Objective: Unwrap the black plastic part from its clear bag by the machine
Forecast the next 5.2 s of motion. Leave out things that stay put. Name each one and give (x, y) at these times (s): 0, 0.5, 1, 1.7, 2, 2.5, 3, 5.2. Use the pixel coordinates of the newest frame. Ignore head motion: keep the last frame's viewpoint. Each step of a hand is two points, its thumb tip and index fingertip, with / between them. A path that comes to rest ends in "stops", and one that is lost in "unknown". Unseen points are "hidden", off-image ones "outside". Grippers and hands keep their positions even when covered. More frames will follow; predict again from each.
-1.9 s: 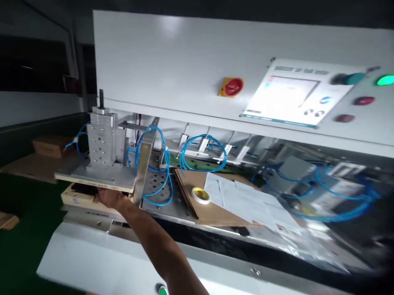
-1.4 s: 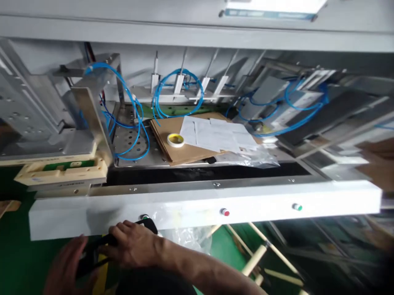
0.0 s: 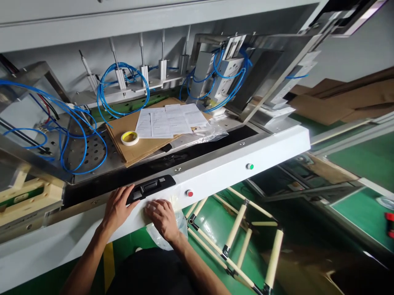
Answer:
black plastic switch panel: (150, 187) (146, 190) (146, 190) (137, 194) (147, 188) (151, 192) (147, 188) hidden
clear plastic bag: hidden hidden hidden (136, 194) (146, 189) (152, 189) (147, 187) hidden
left hand: (137, 197)/(134, 184) (130, 212)/(125, 204) (120, 217)/(124, 218) (117, 199)/(116, 198) (137, 202)/(138, 189) (135, 202)/(137, 188) (139, 197)/(137, 186) unknown
right hand: (148, 213)/(143, 208) (149, 213)/(143, 206) (157, 209)/(151, 202) (159, 185)/(153, 181) (158, 184)/(150, 177) (150, 198)/(141, 194) (144, 183)/(143, 182) unknown

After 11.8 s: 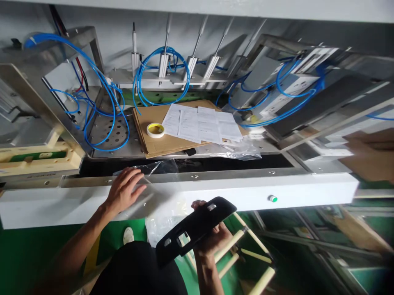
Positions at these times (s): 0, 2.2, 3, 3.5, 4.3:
black plastic switch panel: (196, 230) (29, 155) stops
clear plastic bag: (151, 182) (149, 175) (149, 175) (157, 172) hidden
right hand: (214, 215)/(191, 199) (73, 247)/(66, 238) (172, 207)/(173, 192) (174, 201)/(177, 186) (167, 186)/(170, 167)

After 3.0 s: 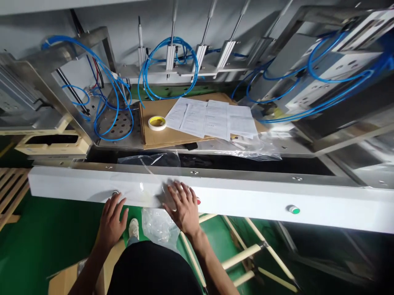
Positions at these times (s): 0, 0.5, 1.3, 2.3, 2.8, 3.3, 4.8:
clear plastic bag: (151, 168) (158, 165) hidden hidden hidden hidden hidden
left hand: (125, 208)/(126, 198) (124, 200)/(124, 190) (118, 198)/(116, 190) unknown
right hand: (168, 199)/(170, 185) (170, 194)/(175, 180) (166, 179)/(171, 162) (296, 223)/(300, 220) (273, 209)/(282, 206) (173, 188)/(175, 172) unknown

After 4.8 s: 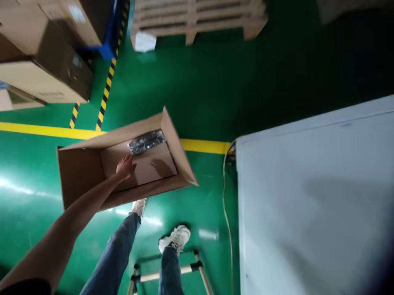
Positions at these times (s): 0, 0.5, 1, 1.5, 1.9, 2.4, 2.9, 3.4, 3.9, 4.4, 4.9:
black plastic switch panel: (148, 146) (146, 152) (136, 165) (140, 292) (136, 291) (128, 294) outside outside outside outside outside
clear plastic bag: (148, 146) (147, 151) (140, 163) (150, 279) (141, 281) (134, 291) outside outside outside outside outside
left hand: (134, 163)/(134, 156) (135, 167)/(133, 161) (117, 211)/(113, 195) outside outside outside outside outside outside outside outside

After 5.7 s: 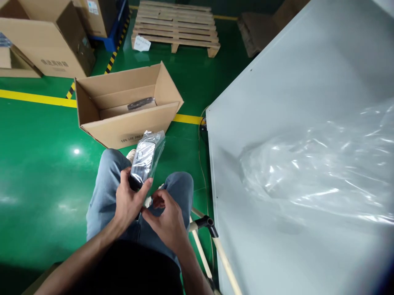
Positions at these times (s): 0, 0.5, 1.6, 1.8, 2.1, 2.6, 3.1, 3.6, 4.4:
black plastic switch panel: (142, 168) (128, 186) (148, 185) (147, 186) (151, 190) (160, 201) (160, 200) (157, 195) (145, 176)
clear plastic bag: (147, 161) (141, 174) (159, 183) (158, 184) (160, 191) (166, 206) (165, 204) (167, 199) (152, 176)
left hand: (151, 179)/(136, 170) (133, 162)/(134, 171) (154, 180)/(151, 175) (153, 180)/(150, 175) (149, 184)/(153, 184) (147, 190)/(153, 181) (161, 203)/(161, 185) (156, 199)/(161, 182) (146, 180)/(146, 166)
right hand: (145, 203)/(151, 199) (152, 209)/(155, 214) (160, 191)/(153, 188) (158, 191)/(152, 187) (162, 189)/(156, 185) (179, 191)/(170, 188) (176, 189)/(168, 186) (184, 185)/(175, 182) (162, 212)/(157, 205)

